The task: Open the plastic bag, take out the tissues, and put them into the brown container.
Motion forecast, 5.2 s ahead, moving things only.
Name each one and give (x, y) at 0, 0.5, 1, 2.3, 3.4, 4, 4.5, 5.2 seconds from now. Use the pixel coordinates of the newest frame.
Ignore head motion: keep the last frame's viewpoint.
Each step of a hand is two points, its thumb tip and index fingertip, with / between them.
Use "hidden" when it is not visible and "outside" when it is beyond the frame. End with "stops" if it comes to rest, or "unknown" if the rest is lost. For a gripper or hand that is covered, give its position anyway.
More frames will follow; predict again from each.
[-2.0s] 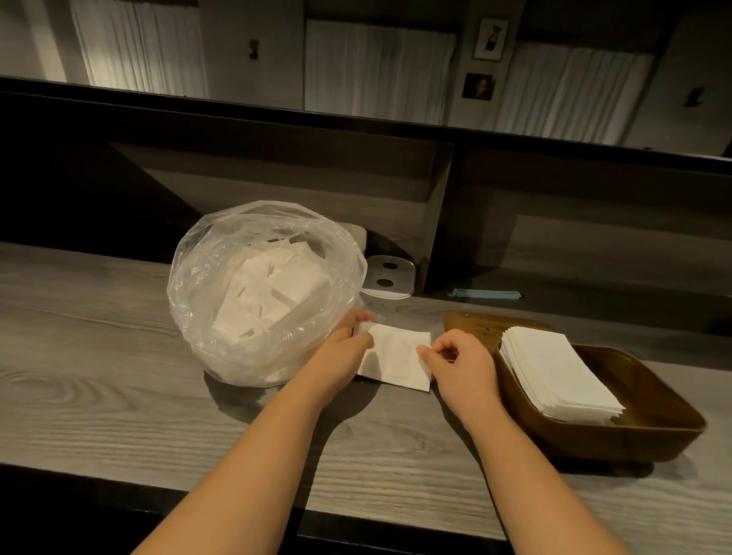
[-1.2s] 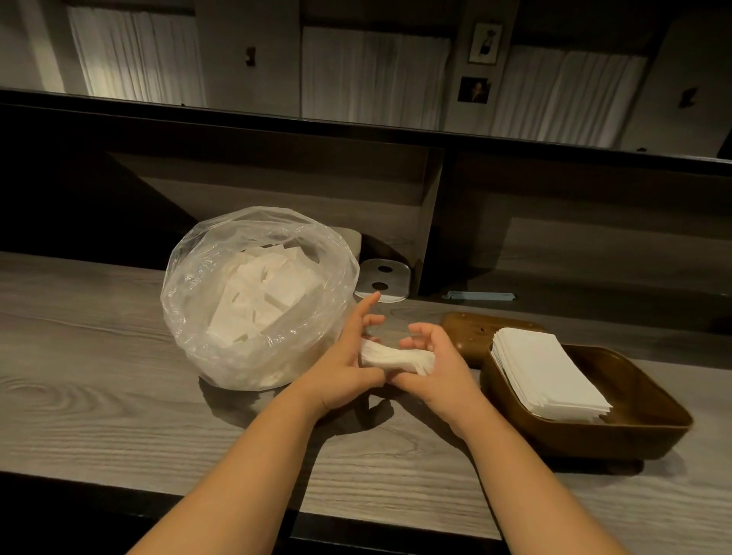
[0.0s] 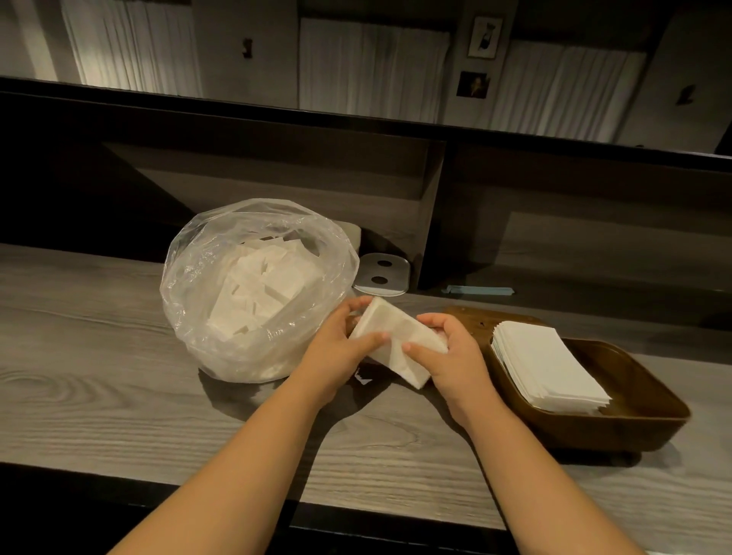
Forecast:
neat stack of folded white tissues: (398, 341) (395, 343) (390, 357) (395, 354) (512, 288) (560, 337) (537, 345) (523, 337)
left hand: (388, 333)/(378, 297) (408, 338)/(411, 333) (403, 360)/(413, 336) (390, 356)/(398, 342) (509, 300)/(502, 267) (514, 303)/(506, 294) (504, 322)/(505, 315) (505, 304)/(486, 316)
right hand: (403, 343)/(417, 314) (391, 345)/(393, 318) (395, 346)/(400, 325) (417, 325)/(417, 320) (515, 251)/(516, 223) (561, 321)/(566, 307) (547, 330)/(553, 318) (537, 302)/(531, 323)

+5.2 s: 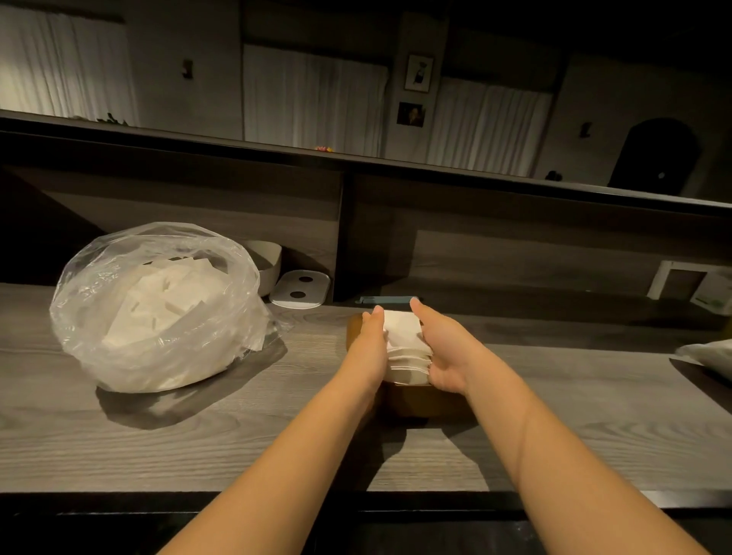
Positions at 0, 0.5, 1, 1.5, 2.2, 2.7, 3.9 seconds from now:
small batch of white tissues: hidden hidden hidden hidden (146, 282) (143, 313) (95, 271)
loose bunch of white tissues: (165, 301) (165, 301) (165, 301) (165, 301) hidden hidden (191, 306)
left hand: (378, 307)/(373, 319) (413, 337)/(410, 306) (406, 323)/(402, 288) (218, 271)/(237, 264) (121, 244)/(140, 257) (132, 290)/(149, 279) (67, 257)/(73, 256)
right hand: (406, 303)/(413, 323) (423, 297)/(398, 326) (414, 279)/(408, 282) (208, 240)/(210, 262) (176, 231)/(175, 235) (157, 199)/(161, 258) (184, 306)/(164, 274)

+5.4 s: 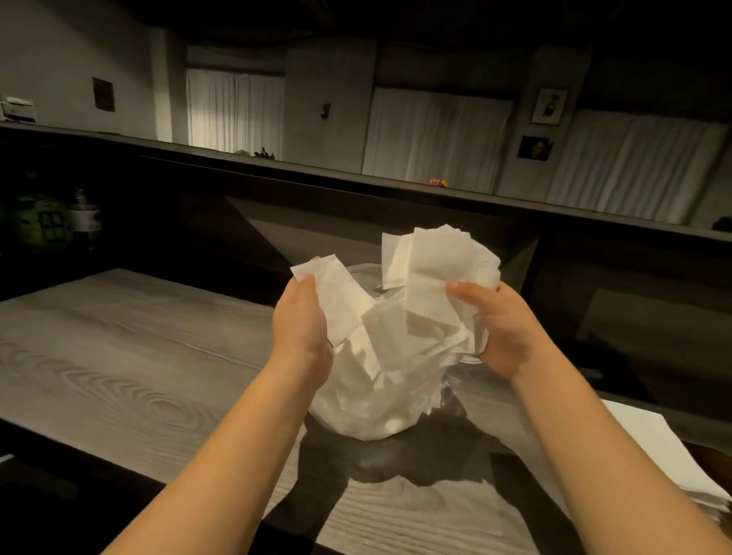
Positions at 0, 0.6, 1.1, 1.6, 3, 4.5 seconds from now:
small batch of white tissues: (337, 298) (463, 344) (468, 389) hidden (460, 375) (496, 422)
loose bunch of white tissues: (435, 292) (525, 389) (533, 393) (529, 393) (509, 475) (525, 494)
left hand: (313, 277)/(324, 269) (466, 345)/(469, 344) (484, 383)/(475, 364) (450, 366)/(492, 373) (446, 366)/(445, 349) (479, 385)/(496, 395)
right hand: (440, 286)/(435, 271) (540, 393)/(533, 358) (536, 385)/(549, 371) (543, 388)/(555, 382) (502, 440)/(510, 411) (509, 397)/(511, 395)

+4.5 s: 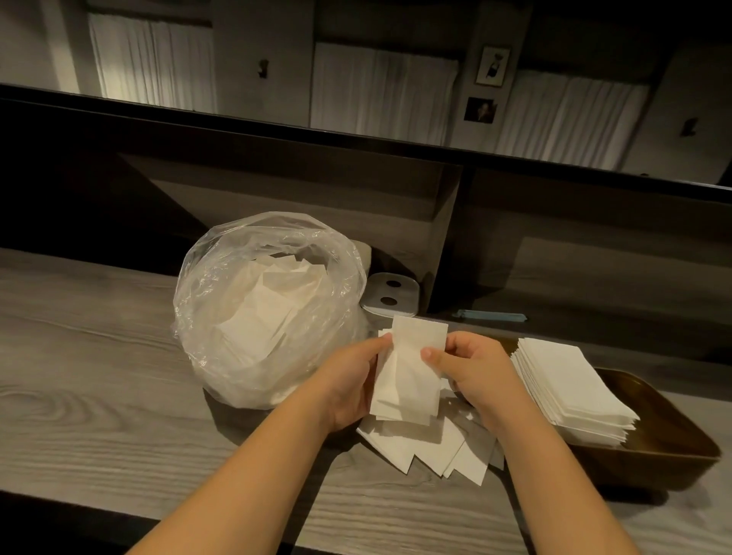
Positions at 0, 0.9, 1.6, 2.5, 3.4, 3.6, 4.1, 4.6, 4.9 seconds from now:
small batch of white tissues: (408, 372) (398, 355) (389, 337) (365, 345) (361, 416) (373, 413) (378, 380) (382, 359) (384, 349)
loose bunch of white tissues: (432, 442) (432, 442) (432, 442) (428, 425) (436, 424) (441, 422) (457, 350) (432, 347) (445, 350)
left hand: (391, 337)/(410, 345) (391, 332)/(404, 335) (368, 313)/(378, 314) (346, 317)/(359, 320) (383, 371)/(392, 381) (373, 397)/(397, 387) (362, 381)/(379, 367) (394, 351)/(408, 340) (385, 350)/(391, 336)
right hand: (421, 345)/(423, 343) (407, 336)/(418, 324) (394, 355)/(391, 349) (407, 413)/(411, 372) (412, 398)/(413, 357) (411, 392)/(419, 351) (458, 326)/(478, 310) (436, 329)/(448, 310) (442, 335)/(445, 310)

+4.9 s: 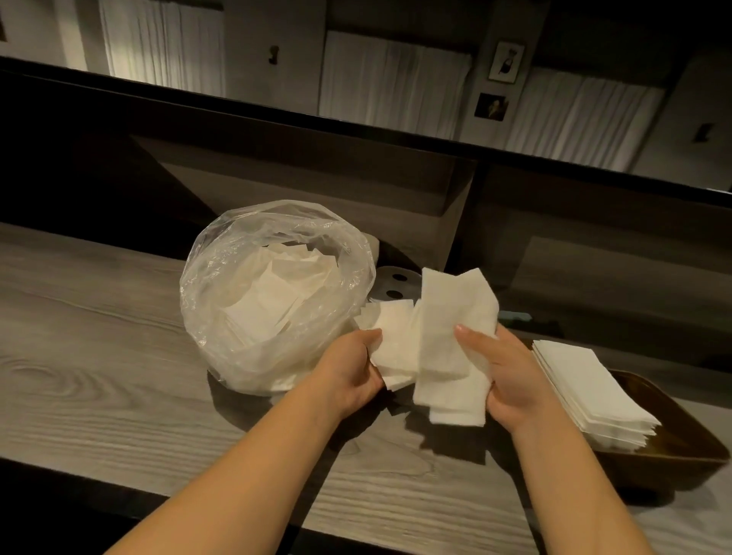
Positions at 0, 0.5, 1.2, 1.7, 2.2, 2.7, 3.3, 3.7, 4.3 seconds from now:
small batch of white tissues: (392, 341) (385, 329) (388, 340) (374, 447) (397, 446) stops
loose bunch of white tissues: (455, 343) (416, 420) (425, 403) (423, 380) (433, 360) (443, 353) (474, 333) (477, 329) (484, 328)
left hand: (391, 342)/(398, 329) (379, 335)/(376, 333) (381, 330)/(389, 329) (381, 325)/(399, 333) (373, 341)/(369, 342) (341, 377)/(376, 360) (346, 345)/(361, 333) (330, 367)/(370, 356) (368, 367)/(372, 385)
right hand: (450, 329)/(453, 305) (415, 400)/(387, 379) (424, 394)/(409, 372) (436, 358)/(429, 345) (447, 342)/(444, 326) (455, 344)/(444, 324) (476, 324)/(479, 307) (478, 324)/(488, 307) (482, 321)/(495, 309)

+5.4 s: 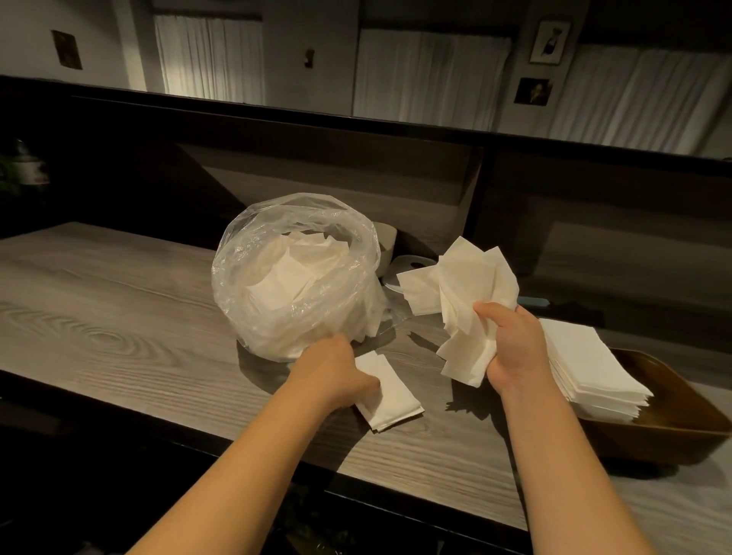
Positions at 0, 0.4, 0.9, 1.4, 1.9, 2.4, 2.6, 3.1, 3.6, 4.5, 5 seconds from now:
small batch of white tissues: (387, 391) (378, 367) (379, 372) (384, 370) (391, 355) (402, 330) (401, 331) (401, 338) (419, 348) (396, 328) (419, 363)
loose bunch of white tissues: (469, 304) (466, 302) (435, 347) (444, 330) (424, 337) (468, 298) (491, 286) (466, 287) (445, 278) (407, 312) (430, 331)
left hand: (371, 380)/(350, 369) (379, 352)/(369, 332) (397, 321)/(402, 319) (396, 311)/(410, 336) (379, 295)/(411, 312) (400, 317)/(403, 313) (395, 322)/(396, 318) (398, 327)/(402, 320) (416, 335)/(423, 326) (377, 296)/(408, 304) (408, 320)/(425, 332)
right hand: (472, 300)/(485, 285) (473, 300)/(481, 284) (433, 342)/(433, 330) (443, 319)/(446, 305) (432, 310)/(427, 312) (487, 280)/(482, 281) (508, 272)/(513, 269) (463, 277)/(465, 265) (460, 279)/(456, 282) (405, 326)/(409, 328) (448, 297)/(447, 295)

